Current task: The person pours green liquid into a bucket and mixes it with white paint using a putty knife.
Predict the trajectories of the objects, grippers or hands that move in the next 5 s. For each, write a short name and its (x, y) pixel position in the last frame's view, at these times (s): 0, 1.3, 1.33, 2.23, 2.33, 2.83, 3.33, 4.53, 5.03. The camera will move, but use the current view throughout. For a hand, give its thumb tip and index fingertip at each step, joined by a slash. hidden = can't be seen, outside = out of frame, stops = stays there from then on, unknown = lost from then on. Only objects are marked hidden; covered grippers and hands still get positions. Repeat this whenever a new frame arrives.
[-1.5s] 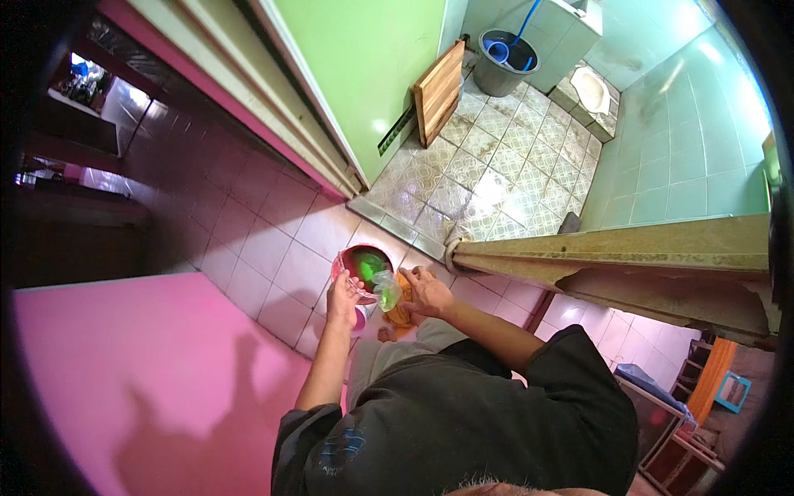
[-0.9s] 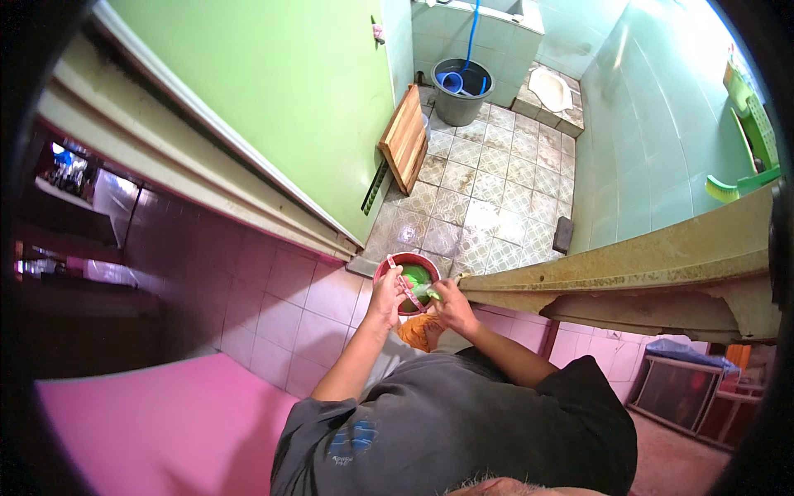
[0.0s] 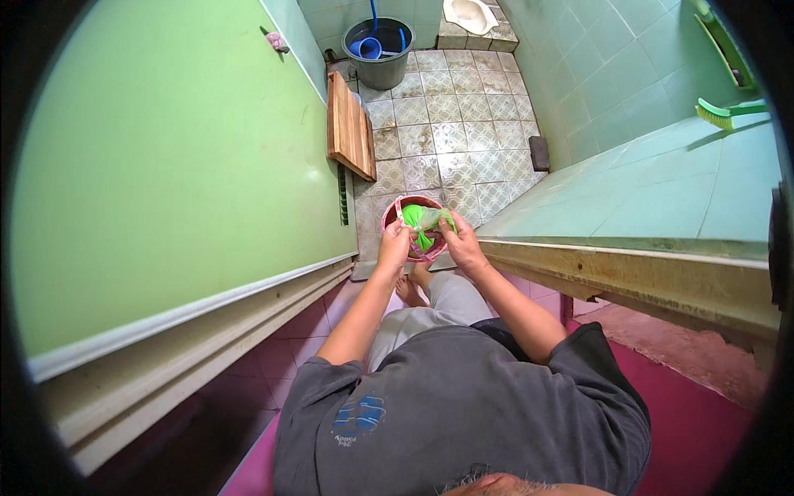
small pink paint bucket: (413, 227) (439, 173) (437, 171) (441, 124) (446, 124) (462, 124) (471, 124) stops
plastic bag of green liquid: (416, 222) (484, 126) (485, 125) (501, 118) (504, 119) (502, 117) (497, 106) (491, 95) (494, 101)
small paintbrush: hidden hidden hidden (445, 124) (450, 125) (466, 128) (468, 127) hidden hidden
left hand: (410, 225)/(413, 221) (440, 166)/(441, 162) (438, 164)/(439, 160) (445, 119)/(436, 118) (448, 120)/(440, 118) (466, 120)/(461, 117) (474, 117)/(469, 114) (497, 88)/(500, 86) (500, 94)/(502, 92)
right hand: (438, 220)/(433, 214) (523, 140)/(519, 134) (524, 140)/(521, 134) (530, 134)/(526, 133) (531, 135)/(527, 134) (529, 127)/(526, 126) (525, 107)/(523, 105) (457, 161)/(458, 166) (456, 184)/(457, 186)

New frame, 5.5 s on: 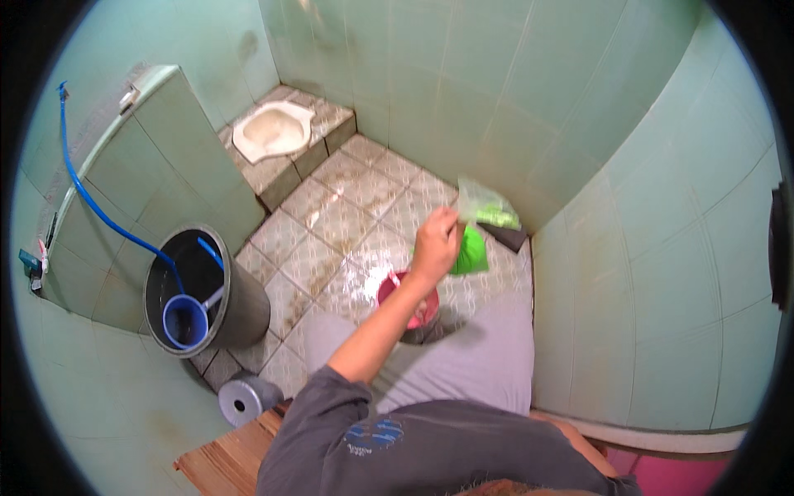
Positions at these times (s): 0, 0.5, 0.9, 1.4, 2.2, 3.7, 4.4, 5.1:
plastic bag of green liquid: (468, 250) (447, 240) (406, 252) (430, 234) (400, 259) (426, 275) (420, 270) (316, 261)
left hand: (461, 222)/(460, 219) (453, 207)/(454, 202) (453, 230)/(456, 219) (389, 217)/(386, 212) (377, 233)/(374, 230) (413, 248)/(412, 246) (400, 243)/(397, 238) (279, 241)/(275, 235)
right hand: (520, 428)/(512, 425) (478, 300)/(489, 275) (439, 233)/(441, 226) (466, 188)/(452, 197) (422, 230)/(425, 250) (427, 246)/(424, 240) (435, 220)/(437, 199) (400, 314)/(397, 312)

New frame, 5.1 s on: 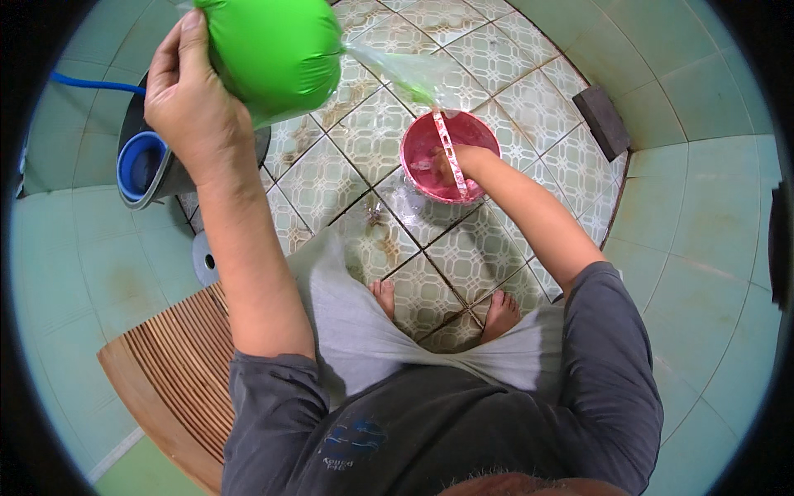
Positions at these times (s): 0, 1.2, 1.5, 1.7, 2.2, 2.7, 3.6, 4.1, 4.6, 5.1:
plastic bag of green liquid: (270, 52) (274, 56) (269, 55) (274, 51) (279, 48) (288, 47) (451, 74) (531, 164) (527, 146) (516, 146)
small paintbrush: (434, 162) (560, 123) (586, 174) (610, 191) (600, 237) (603, 243) (610, 265) stops
left hand: (187, 20)/(192, 15) (195, 27)/(200, 22) (189, 30)/(194, 22) (193, 29)/(195, 22) (197, 24)/(200, 18) (205, 17)/(211, 10) outside (542, 77)/(538, 74) (528, 69)/(528, 42) (514, 69)/(512, 63)
right hand: (439, 176)/(436, 172) (585, 104)/(592, 79) (604, 155)/(603, 149) (630, 187)/(628, 189) (624, 236)/(627, 241) (614, 231)/(616, 231) (590, 37)/(584, 42) (566, 73)/(568, 67) (568, 54)/(567, 53) (548, 58)/(547, 59)

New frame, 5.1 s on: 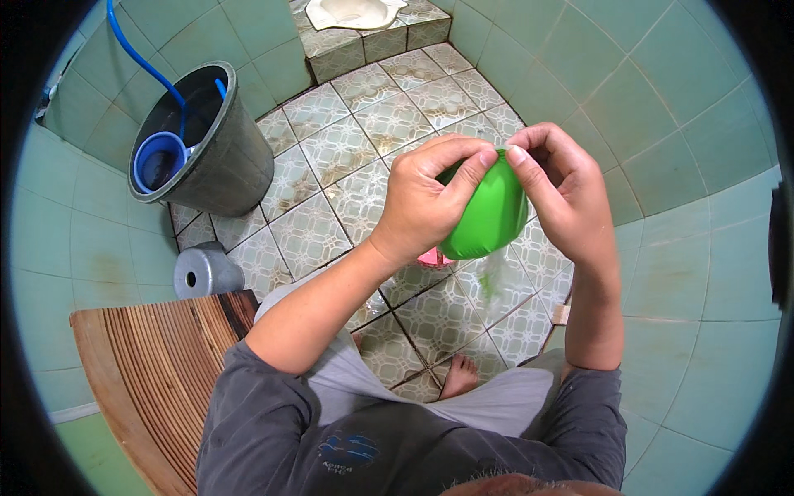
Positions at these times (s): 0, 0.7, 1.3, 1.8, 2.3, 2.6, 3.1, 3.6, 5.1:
plastic bag of green liquid: (485, 212) (482, 208) (477, 202) (467, 202) (474, 204) (469, 207) (471, 201) (478, 196) (423, 153)
left hand: (490, 159)/(490, 155) (495, 167)/(491, 152) (490, 165)/(491, 152) (484, 162)/(486, 150) (488, 162)/(491, 154) (482, 159)/(484, 151) (487, 158)/(486, 145) (491, 159)/(494, 147) (421, 102)/(422, 95)
right hand: (512, 153)/(513, 154) (503, 141)/(498, 155) (504, 137)/(493, 151) (512, 133)/(506, 148) (514, 135)/(507, 154) (504, 142)/(509, 143) (504, 138)/(492, 147) (504, 133)/(492, 142) (583, 158)/(592, 151)

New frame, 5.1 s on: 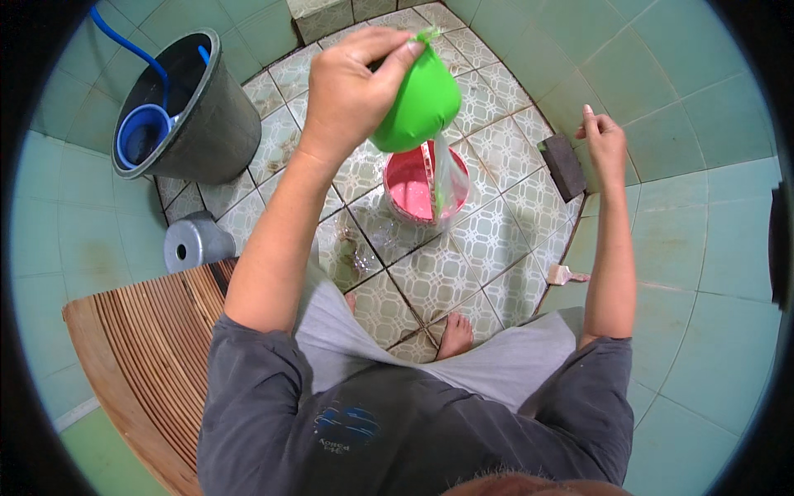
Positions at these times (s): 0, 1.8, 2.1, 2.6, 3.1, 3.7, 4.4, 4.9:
plastic bag of green liquid: (419, 100) (508, 192) (510, 190) (508, 184) (499, 186) stops
left hand: (418, 49)/(418, 43) (476, 171)/(479, 172) (480, 170)/(481, 172) (477, 166)/(473, 174) (465, 165)/(466, 179) (464, 165)/(469, 173) (468, 166)/(476, 172) (468, 168)/(476, 174)
right hand: (581, 118)/(590, 112) (492, 165)/(495, 165) (495, 164)/(498, 166) (493, 159)/(495, 157) (482, 162)/(485, 157) (485, 165)/(488, 157) stops

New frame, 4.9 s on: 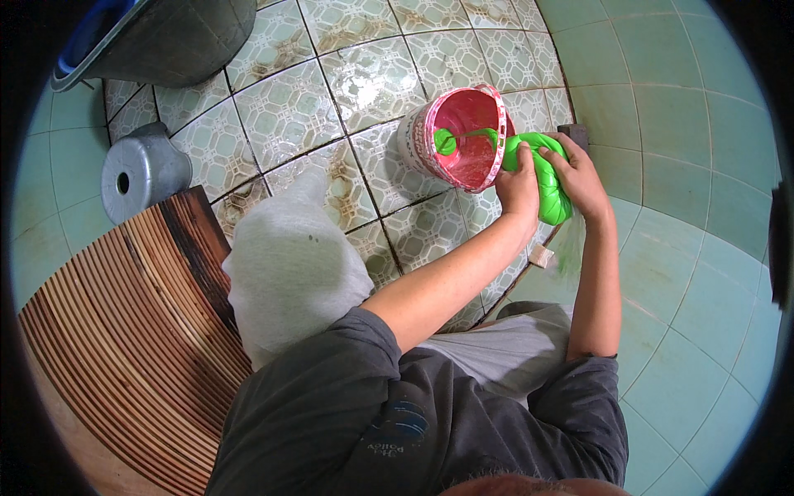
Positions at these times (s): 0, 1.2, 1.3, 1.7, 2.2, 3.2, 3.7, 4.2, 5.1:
left hand: (522, 143)/(518, 147) (522, 146)/(518, 147) (523, 147)/(518, 147) (522, 148)/(514, 146) (522, 149)/(517, 146) (518, 156)/(511, 150) (515, 155)/(508, 144) (512, 149)/(519, 151) (505, 145)/(506, 149)
right hand: (544, 152)/(543, 140) (545, 154)/(543, 142) (545, 155)/(543, 142) (545, 156)/(544, 143) (546, 157)/(540, 144) (544, 165)/(535, 151) (542, 164)/(531, 148) (542, 164)/(527, 148) (539, 170)/(523, 153)

